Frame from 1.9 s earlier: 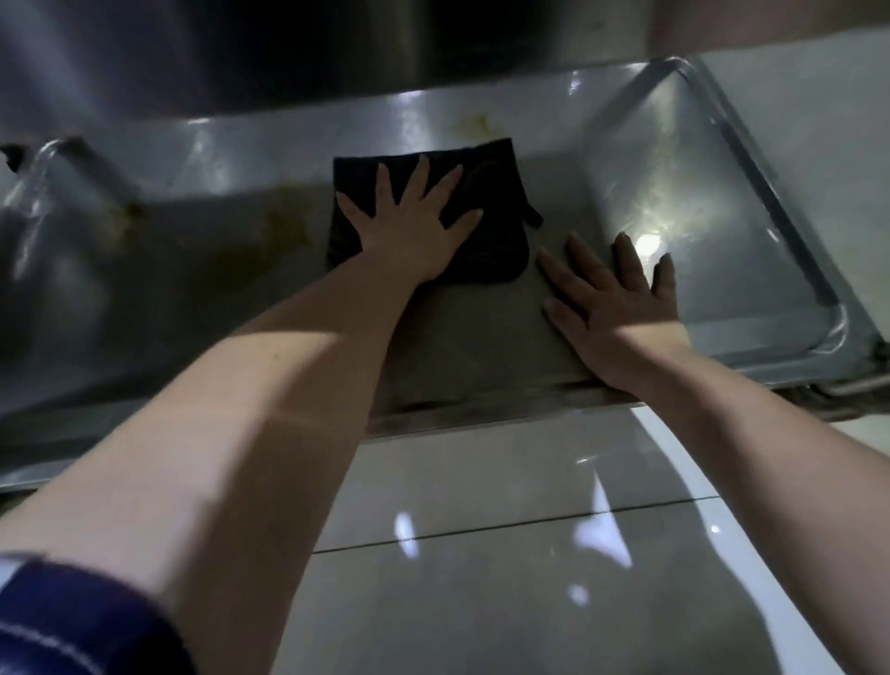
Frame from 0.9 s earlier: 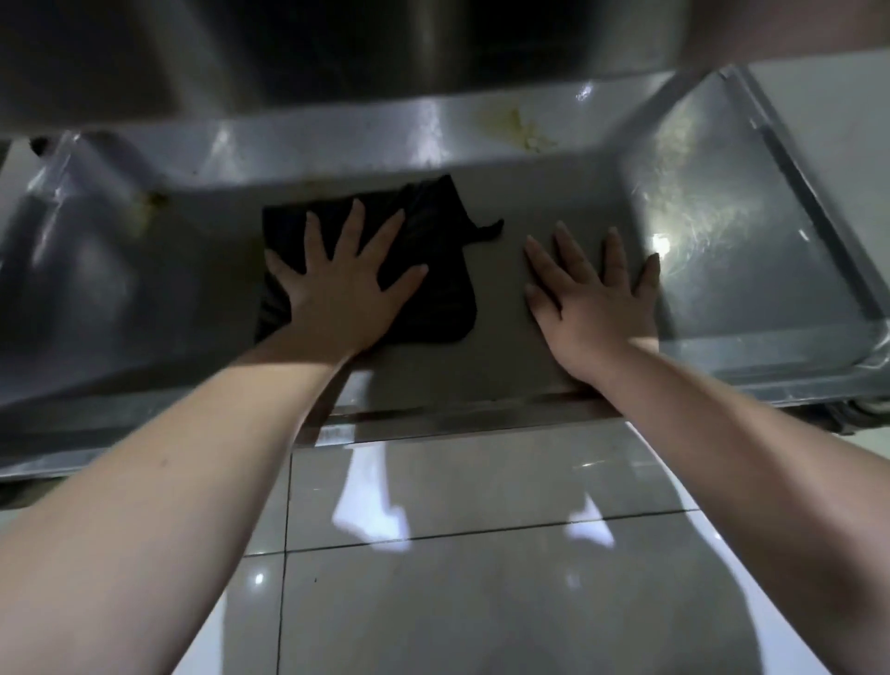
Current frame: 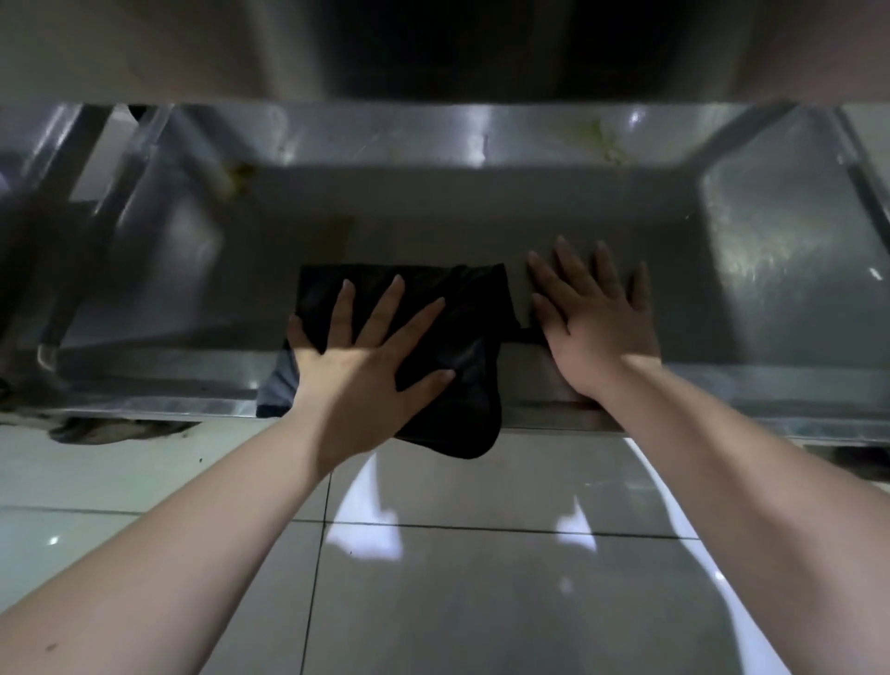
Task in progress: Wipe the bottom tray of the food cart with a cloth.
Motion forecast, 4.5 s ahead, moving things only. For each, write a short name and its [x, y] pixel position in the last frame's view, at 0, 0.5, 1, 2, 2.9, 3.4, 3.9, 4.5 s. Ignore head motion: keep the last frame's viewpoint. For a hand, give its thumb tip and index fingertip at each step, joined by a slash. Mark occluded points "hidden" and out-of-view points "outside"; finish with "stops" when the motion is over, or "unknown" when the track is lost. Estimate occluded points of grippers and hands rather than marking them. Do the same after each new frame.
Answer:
dark gray cleaning cloth: [394, 351] [407, 207] [376, 325] [471, 221] [519, 229] [566, 275] [428, 315] [346, 321]
left hand: [445, 368]/[432, 294] [457, 224]/[440, 172] [455, 316]/[429, 250] [546, 216]/[520, 164] [595, 227]/[570, 174] [650, 285]/[627, 232] [523, 325]/[475, 253] [438, 341]/[395, 259]
right hand: [536, 296]/[534, 249] [533, 298]/[534, 250] [530, 300]/[531, 252] [590, 323]/[607, 264] [636, 337]/[657, 268] [631, 337]/[652, 271] [628, 334]/[647, 274] [610, 315]/[625, 264]

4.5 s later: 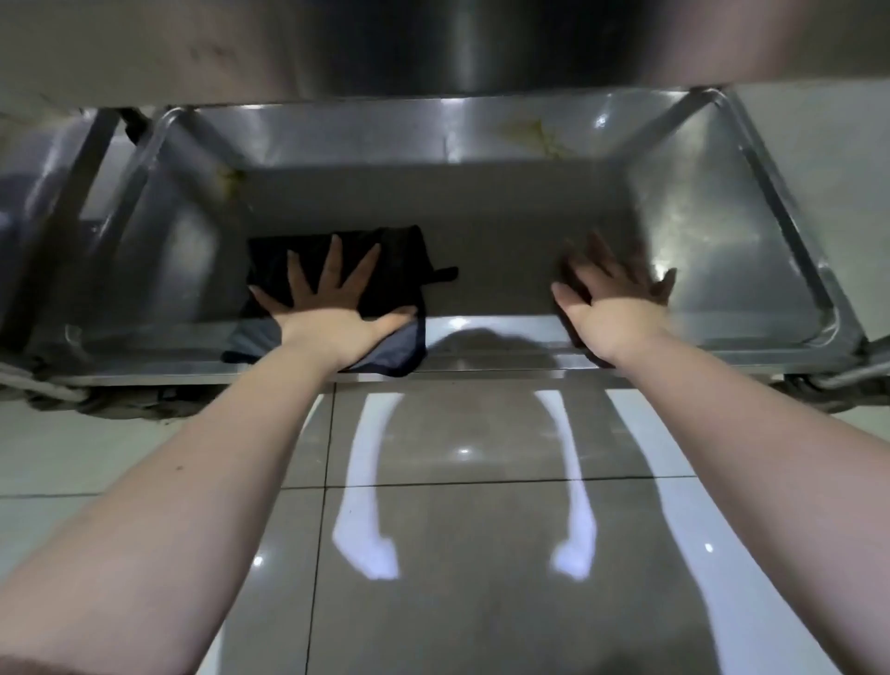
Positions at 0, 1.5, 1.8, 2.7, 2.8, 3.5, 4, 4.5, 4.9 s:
dark gray cleaning cloth: [335, 301] [167, 321] [173, 311] [148, 326] [155, 321] [189, 322] [275, 287] [270, 301] [271, 310]
left hand: [413, 312]/[374, 248] [222, 336]/[190, 268] [234, 322]/[197, 254] [204, 345]/[175, 276] [210, 332]/[181, 264] [248, 342]/[218, 272] [334, 292]/[310, 232] [336, 315]/[305, 249] [348, 333]/[307, 255]
right hand: [557, 284]/[567, 242] [341, 285]/[346, 242] [290, 276]/[293, 235] [296, 285]/[295, 240] [294, 286]/[293, 241] [323, 279]/[322, 238] [394, 270]/[402, 226] [396, 269]/[399, 226] [503, 302]/[502, 255]

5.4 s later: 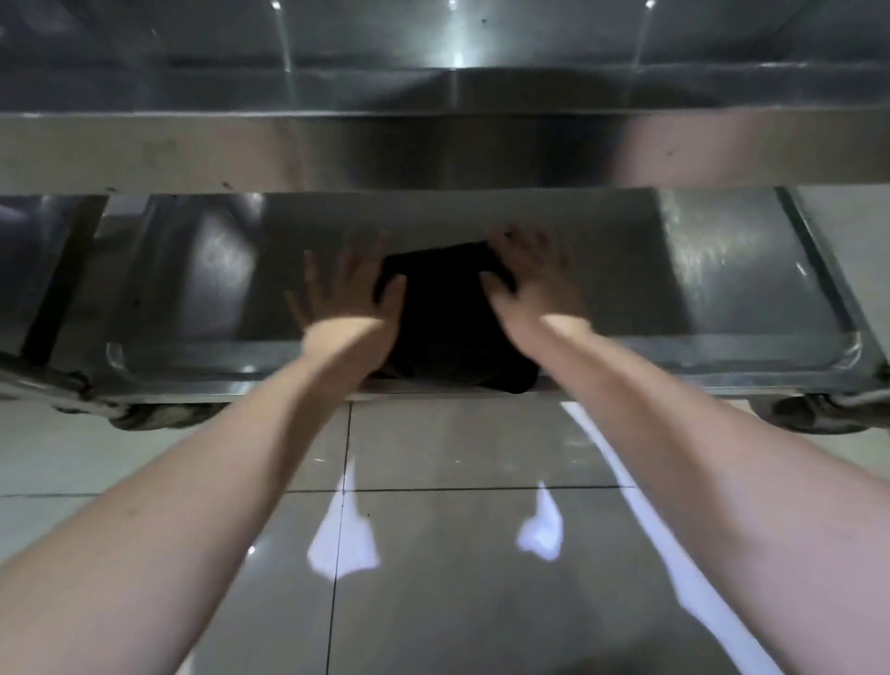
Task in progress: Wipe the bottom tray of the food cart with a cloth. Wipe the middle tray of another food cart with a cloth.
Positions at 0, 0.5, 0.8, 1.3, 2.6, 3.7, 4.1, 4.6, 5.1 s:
dark gray cleaning cloth: [452, 315] [612, 309] [610, 313] [765, 320] [795, 419] hidden hidden hidden hidden
left hand: [399, 279]/[379, 232] [426, 288]/[421, 245] [426, 290]/[423, 252] [423, 290]/[423, 252] [727, 424]/[743, 393] unknown
right hand: [483, 270]/[489, 227] [557, 313]/[562, 265] [540, 311]/[554, 260] [701, 314]/[716, 272] [840, 438]/[850, 430] unknown

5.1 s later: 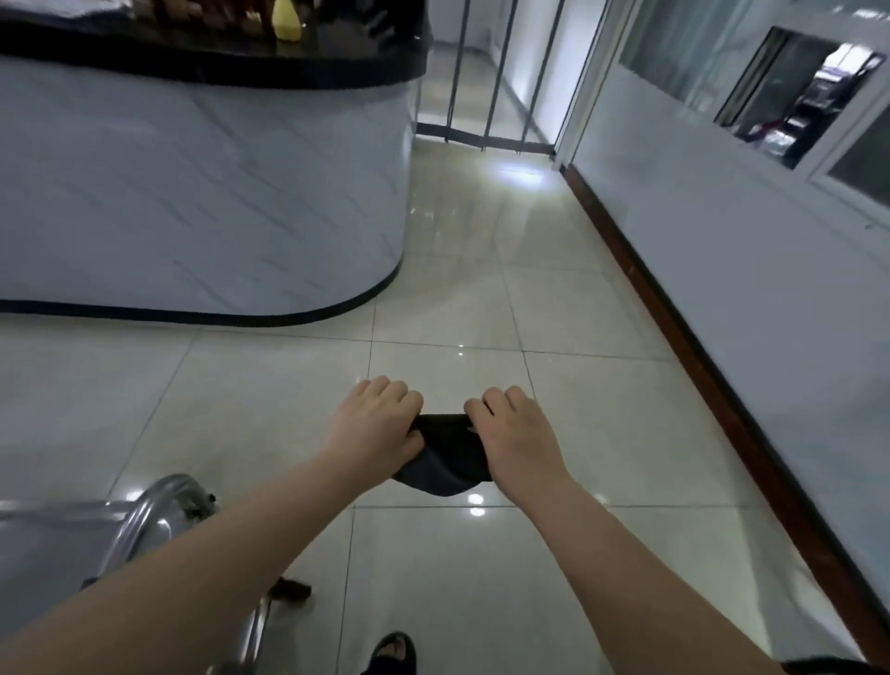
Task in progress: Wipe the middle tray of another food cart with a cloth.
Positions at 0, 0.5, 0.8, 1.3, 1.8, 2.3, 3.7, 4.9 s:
dark gray cleaning cloth: [445, 451] [353, 258] [246, 222] [15, 255] outside outside outside outside
left hand: [410, 435]/[401, 426] [325, 247]/[319, 242] [217, 225]/[209, 221] outside outside outside outside outside
right hand: [492, 448]/[484, 429] [388, 248]/[374, 235] [261, 194]/[246, 193] [50, 237]/[17, 231] outside outside outside outside

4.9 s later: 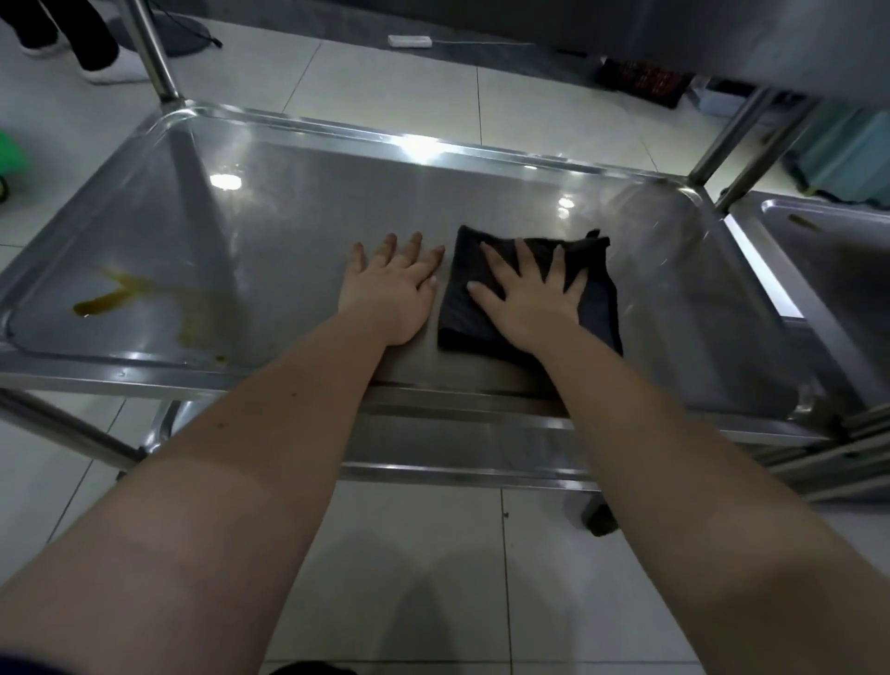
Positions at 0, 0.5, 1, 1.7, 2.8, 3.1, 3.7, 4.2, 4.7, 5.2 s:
dark gray cleaning cloth: [530, 296] [632, 338] [575, 330] [700, 354] [589, 378] [747, 401] [456, 355] [341, 320] [172, 341] [280, 326]
left hand: [431, 273]/[438, 238] [443, 276]/[444, 240] [496, 283]/[490, 248] [499, 285]/[502, 251] [496, 287]/[499, 255] [501, 288]/[503, 255] [416, 280]/[431, 241] [416, 307]/[388, 252] [259, 336]/[232, 259] [344, 322]/[333, 253]
right hand: [469, 284]/[486, 246] [570, 313]/[594, 278] [515, 316]/[531, 272] [638, 343]/[654, 297] [524, 379]/[536, 321] [678, 385]/[701, 340] [437, 308]/[451, 270] [521, 342]/[529, 306] [396, 310]/[417, 274] [399, 313]/[417, 272]

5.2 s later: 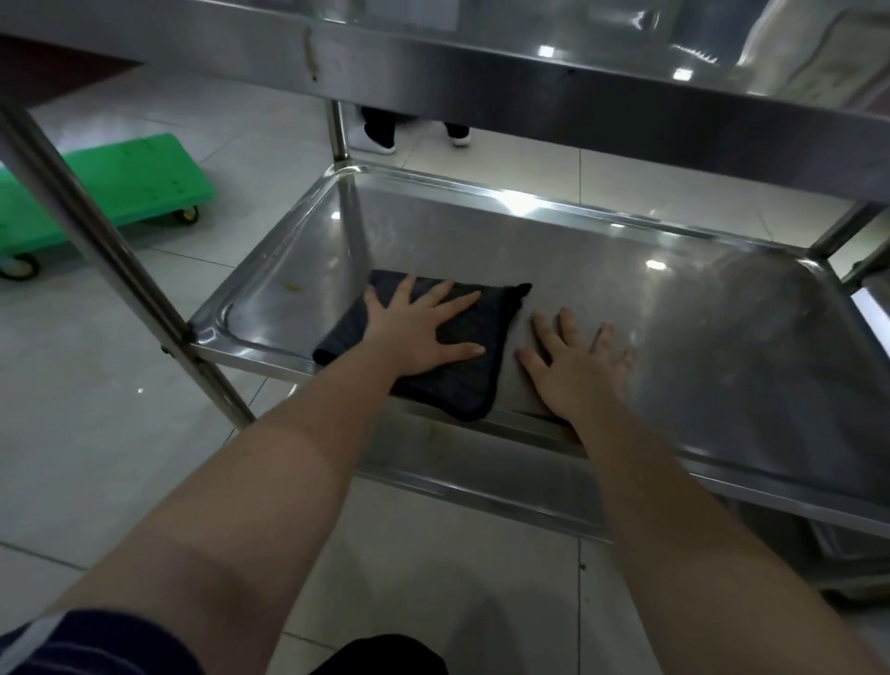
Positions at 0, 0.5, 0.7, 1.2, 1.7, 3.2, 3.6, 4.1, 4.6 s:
dark gray cleaning cloth: [424, 342] [421, 331] [382, 328] [286, 334] [301, 298] [474, 372] [592, 400] [594, 407] [748, 511]
left hand: [479, 345]/[472, 288] [481, 336]/[471, 281] [441, 329]/[426, 275] [341, 329]/[333, 273] [351, 300]/[344, 247] [550, 384]/[514, 311] [559, 334]/[557, 308] [584, 343]/[575, 327] [730, 456]/[719, 439]
right hand: [521, 344]/[537, 311] [488, 352]/[500, 318] [491, 335]/[500, 303] [404, 322]/[417, 286] [399, 324]/[415, 285] [585, 300]/[584, 277] [620, 344]/[614, 323] [634, 357]/[636, 352] [832, 506]/[809, 472]

